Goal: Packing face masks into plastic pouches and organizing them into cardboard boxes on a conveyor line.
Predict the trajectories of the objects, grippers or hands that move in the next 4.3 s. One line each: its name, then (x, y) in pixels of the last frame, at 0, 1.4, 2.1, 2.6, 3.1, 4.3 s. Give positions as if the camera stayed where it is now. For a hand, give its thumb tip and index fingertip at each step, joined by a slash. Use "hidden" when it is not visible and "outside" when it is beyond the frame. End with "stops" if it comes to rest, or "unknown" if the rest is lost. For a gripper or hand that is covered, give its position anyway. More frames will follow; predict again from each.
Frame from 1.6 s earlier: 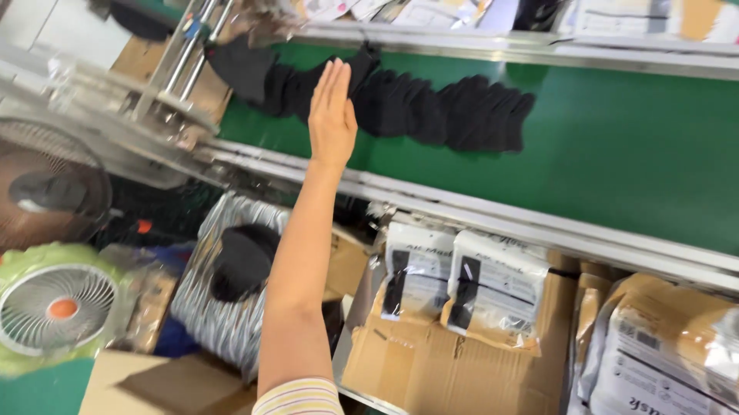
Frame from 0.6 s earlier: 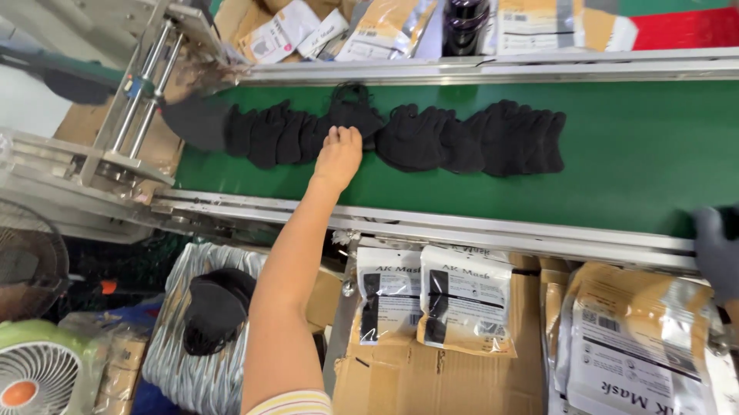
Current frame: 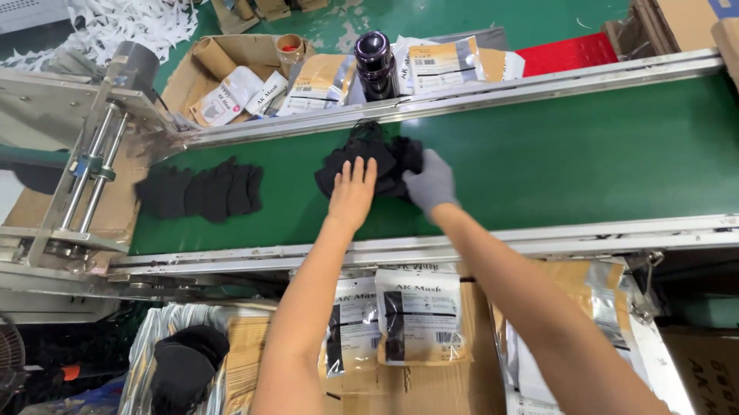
bunch of black face masks: (372, 164) (571, 305) (605, 301) (573, 317) (614, 395) hidden
AK Mask plastic pouch: (577, 329) (577, 329) (577, 329) (546, 340) (537, 325) (489, 409)
left hand: (364, 190)/(369, 160) (543, 330)/(544, 245) (547, 372)/(548, 323) (547, 381)/(549, 355) (554, 335)/(555, 330) (524, 391)/(525, 386)
right hand: (408, 175)/(422, 162) (546, 335)/(582, 258) (584, 319)/(590, 272) (566, 347)/(563, 299) (617, 396)/(601, 360) (538, 403)/(531, 387)

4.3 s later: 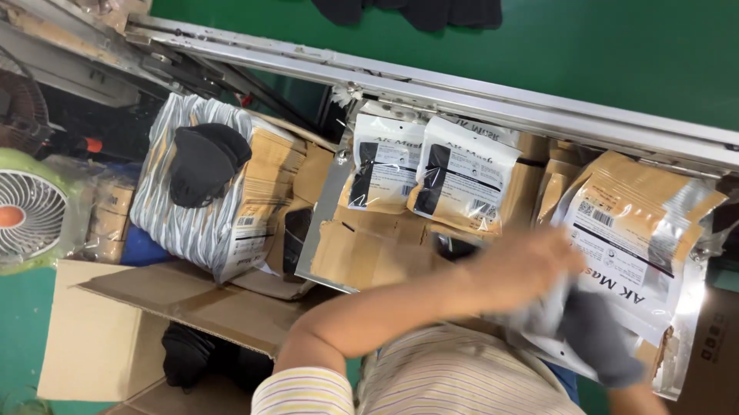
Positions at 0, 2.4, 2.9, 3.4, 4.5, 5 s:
bunch of black face masks: (433, 12) (433, 12) (433, 12) (433, 12) outside outside
AK Mask plastic pouch: (514, 288) (414, 164) stops
left hand: (574, 280)/(575, 277) (222, 145)/(208, 159) (179, 128)/(139, 113) (398, 19)/outside outside (659, 157)/(653, 96)

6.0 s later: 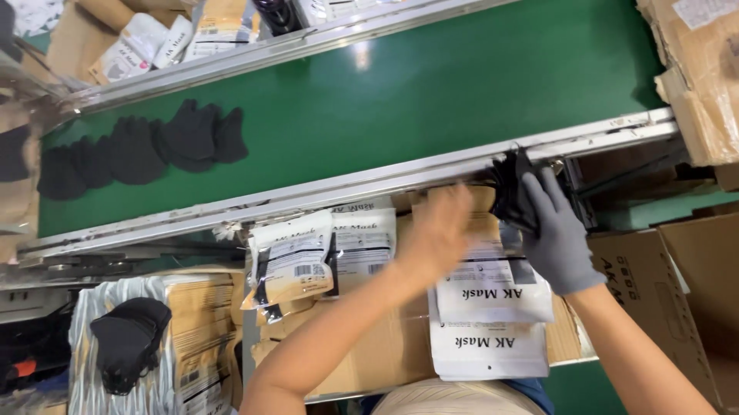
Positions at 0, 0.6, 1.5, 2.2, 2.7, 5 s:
bunch of black face masks: (517, 194) (505, 230) (513, 296) (496, 358) hidden hidden
AK Mask plastic pouch: (487, 259) (480, 253) (444, 266) (438, 357) (447, 327) (352, 264)
left hand: (473, 250)/(473, 211) (493, 293)/(496, 275) (490, 290)/(498, 256) (500, 340)/(502, 327) (458, 270)/(458, 268) (256, 148)/(251, 118)
right hand: (505, 233)/(507, 184) (515, 259)/(491, 215) (500, 304)/(495, 275) (469, 381)/(464, 355) (459, 286)/(454, 280) (559, 111)/(574, 126)

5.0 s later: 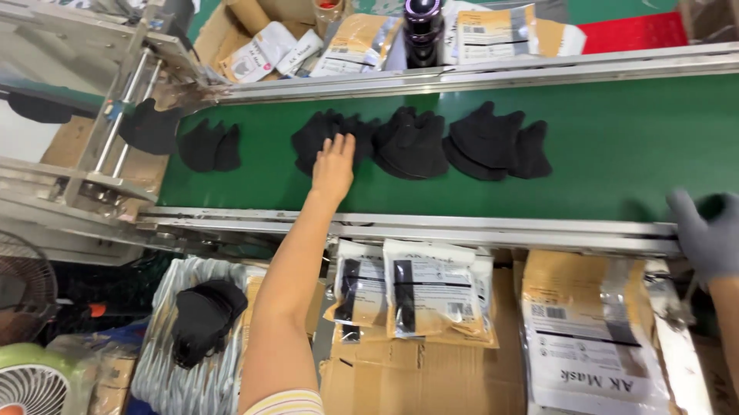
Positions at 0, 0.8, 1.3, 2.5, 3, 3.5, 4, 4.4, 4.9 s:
bunch of black face masks: (427, 144) (529, 189) (569, 306) (551, 312) (576, 310) (599, 372) (616, 380) outside hidden
AK Mask plastic pouch: (589, 332) (589, 332) (589, 332) (589, 332) (570, 330) (555, 316) (543, 364) outside outside
left hand: (344, 161)/(348, 134) (474, 187)/(465, 150) (555, 343)/(555, 239) (533, 344)/(565, 274) (555, 371)/(559, 344) (563, 327)/(565, 319) (593, 396)/(602, 360) outside/(576, 409) (530, 354)/(516, 346)
right hand: (673, 190)/(686, 209) (542, 204)/(559, 178) (579, 345)/(614, 259) (547, 336)/(544, 289) (576, 347)/(579, 294) (612, 389)/(602, 359) (605, 388)/(595, 362) outside (522, 366)/(515, 346)

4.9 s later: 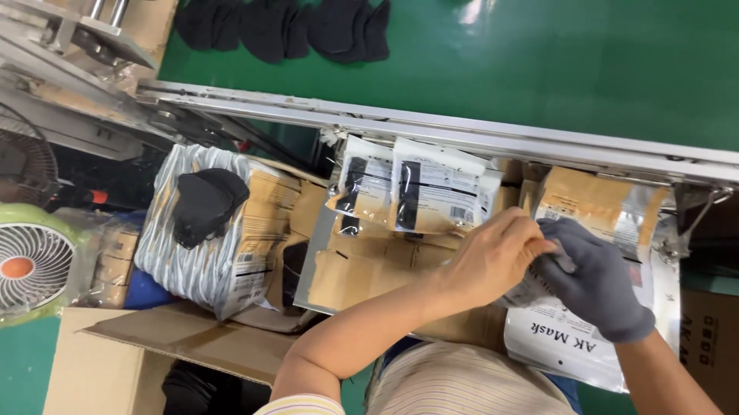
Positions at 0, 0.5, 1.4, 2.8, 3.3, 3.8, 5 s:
dark glossy thermos bottle: outside outside outside (602, 322) (616, 297) (609, 270) (593, 249)
AK Mask plastic pouch: (525, 274) (382, 164) stops
left hand: (550, 250)/(537, 242) (418, 71)/(377, 25) outside (666, 412)/(681, 397) (618, 384)/(657, 362) (635, 370)/(645, 364) (532, 327)/(558, 337)
right hand: (535, 264)/(532, 244) (646, 166)/(659, 163) (683, 141)/outside outside outside outside outside

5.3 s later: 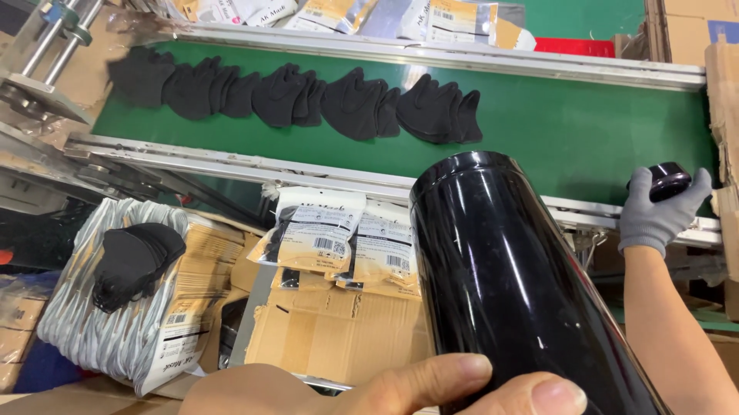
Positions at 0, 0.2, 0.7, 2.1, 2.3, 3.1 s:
dark glossy thermos bottle: (520, 288) (519, 282) (516, 273) (505, 265) (509, 310) (499, 328)
dark round thermos lid: (666, 181) (663, 181) (663, 182) (653, 203) (659, 206) (531, 331)
left hand: (467, 362)/(515, 377) (469, 360)/(515, 369) (467, 351)/(521, 357) (468, 349)/(525, 352) outside/(533, 380) (502, 376)/(498, 278)
right hand: (642, 184)/(703, 172) (639, 184)/(701, 172) (639, 183)/(702, 173) (637, 193)/(673, 191) (662, 200)/(684, 186) (507, 383)/(509, 293)

